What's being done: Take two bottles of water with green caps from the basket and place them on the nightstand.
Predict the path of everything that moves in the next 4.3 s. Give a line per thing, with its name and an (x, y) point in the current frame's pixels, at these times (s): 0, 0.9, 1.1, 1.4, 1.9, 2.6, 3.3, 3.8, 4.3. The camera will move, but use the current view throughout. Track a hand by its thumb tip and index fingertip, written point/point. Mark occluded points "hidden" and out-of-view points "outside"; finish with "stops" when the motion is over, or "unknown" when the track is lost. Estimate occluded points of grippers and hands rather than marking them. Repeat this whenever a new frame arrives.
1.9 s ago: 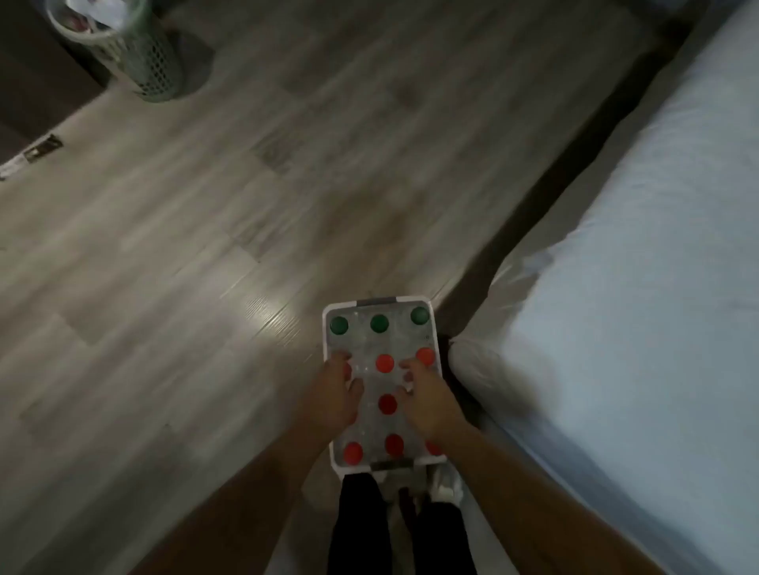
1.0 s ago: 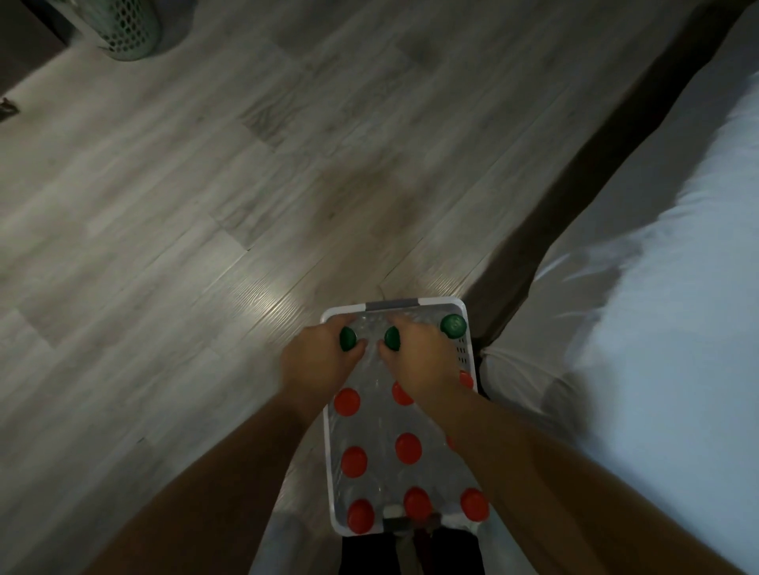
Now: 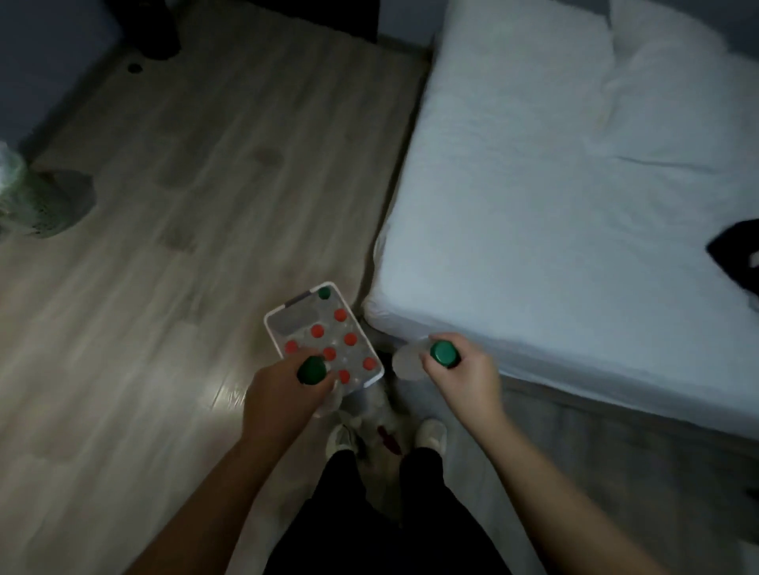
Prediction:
green-capped water bottle: (320, 383) outside outside outside outside outside outside outside outside
green-capped water bottle: (421, 359) outside outside outside outside outside outside outside outside
left hand: (334, 374)/(326, 357) outside outside outside outside outside outside outside outside
right hand: (421, 359)/(425, 343) outside outside outside outside outside outside outside outside

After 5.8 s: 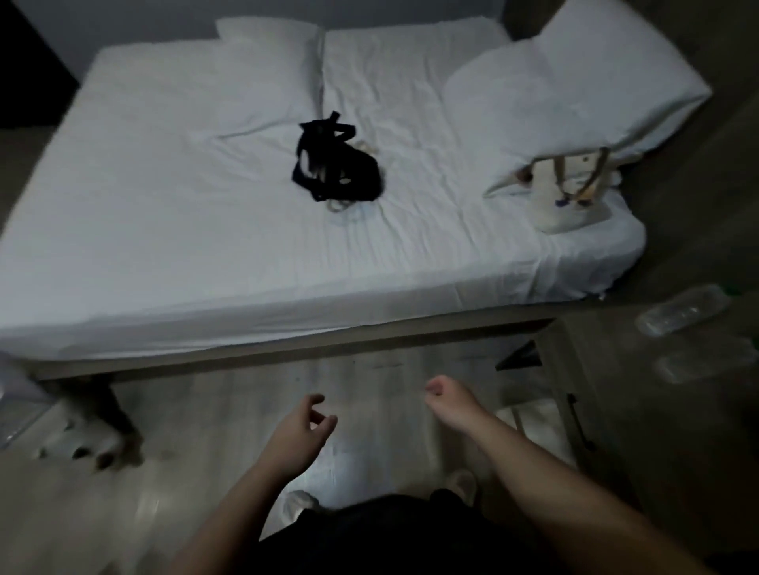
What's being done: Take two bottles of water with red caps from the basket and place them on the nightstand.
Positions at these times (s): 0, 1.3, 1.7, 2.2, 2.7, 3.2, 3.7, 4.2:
left hand: (333, 414)/(324, 396) outside outside outside outside outside outside outside
right hand: (424, 397)/(425, 389) outside outside outside outside outside outside outside

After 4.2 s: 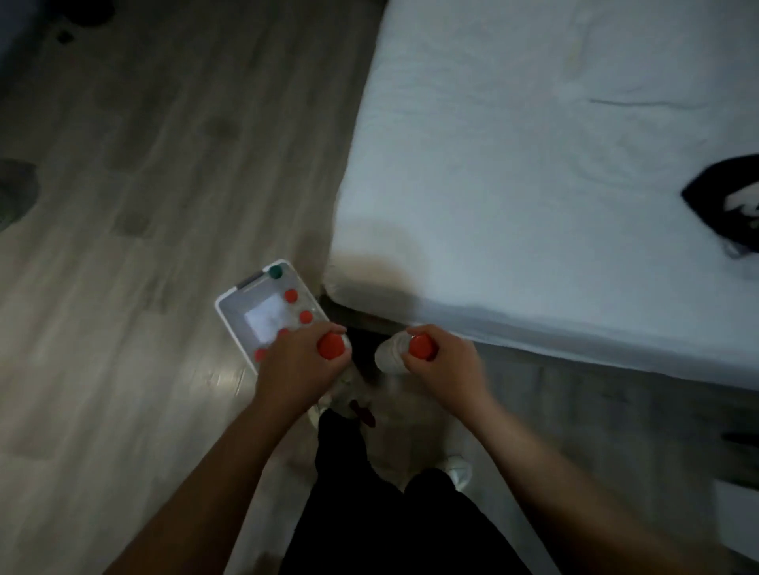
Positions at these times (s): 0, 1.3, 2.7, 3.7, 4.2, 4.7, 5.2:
red-capped water bottle: (337, 351) outside outside outside outside stops
red-capped water bottle: (402, 352) outside outside outside outside stops
left hand: (349, 347)/(347, 328) outside outside outside outside outside outside
right hand: (403, 359)/(404, 335) outside outside outside outside outside outside

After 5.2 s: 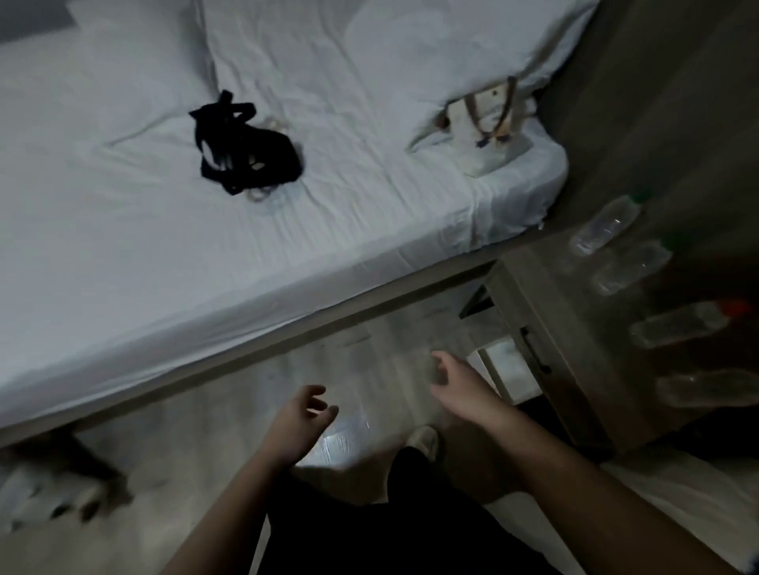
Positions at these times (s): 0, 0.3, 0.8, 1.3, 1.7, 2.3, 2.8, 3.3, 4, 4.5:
left hand: (336, 409)/(326, 391) (212, 454)/(210, 439) outside outside outside outside outside outside outside outside
right hand: (429, 383)/(431, 350) (316, 400)/(327, 365) (60, 484)/(74, 446) outside/(0, 427) outside outside outside outside outside outside

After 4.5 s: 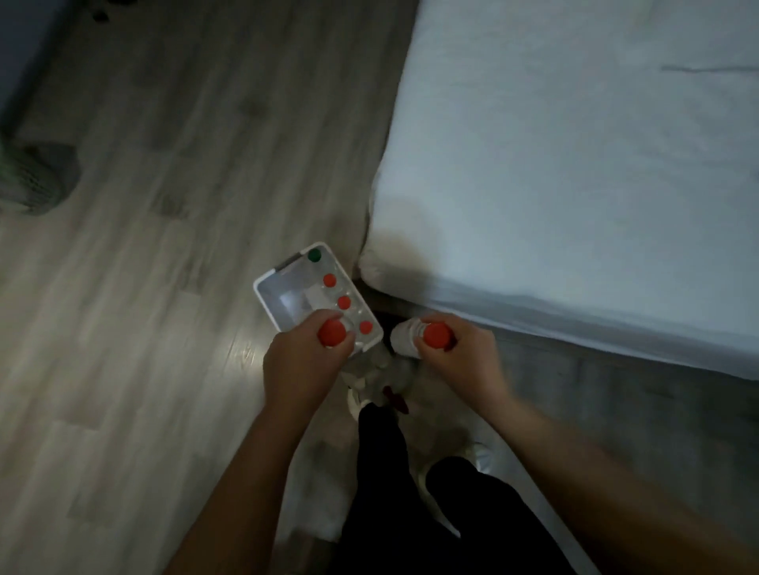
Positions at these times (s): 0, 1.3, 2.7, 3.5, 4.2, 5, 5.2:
red-capped water bottle: (338, 336) outside outside outside outside outside outside
red-capped water bottle: (417, 337) outside outside outside outside outside outside
left hand: (351, 329)/(340, 311) outside outside outside outside outside outside
right hand: (417, 344)/(419, 324) outside outside outside outside outside outside

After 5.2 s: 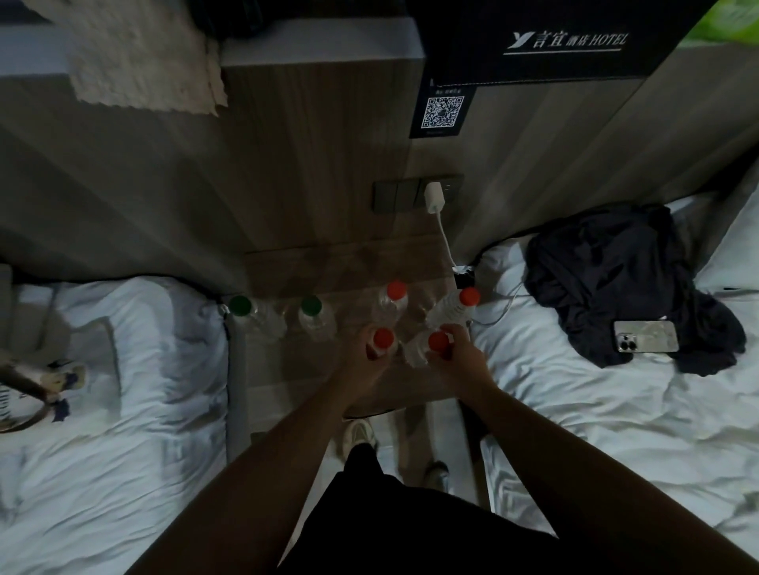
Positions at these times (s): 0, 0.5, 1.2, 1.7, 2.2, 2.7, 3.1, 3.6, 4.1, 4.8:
left hand: (394, 349)/(383, 326) (394, 467)/(374, 449) outside outside outside outside outside outside outside outside
right hand: (427, 353)/(438, 336) (468, 435)/(468, 426) outside outside outside outside outside outside outside outside

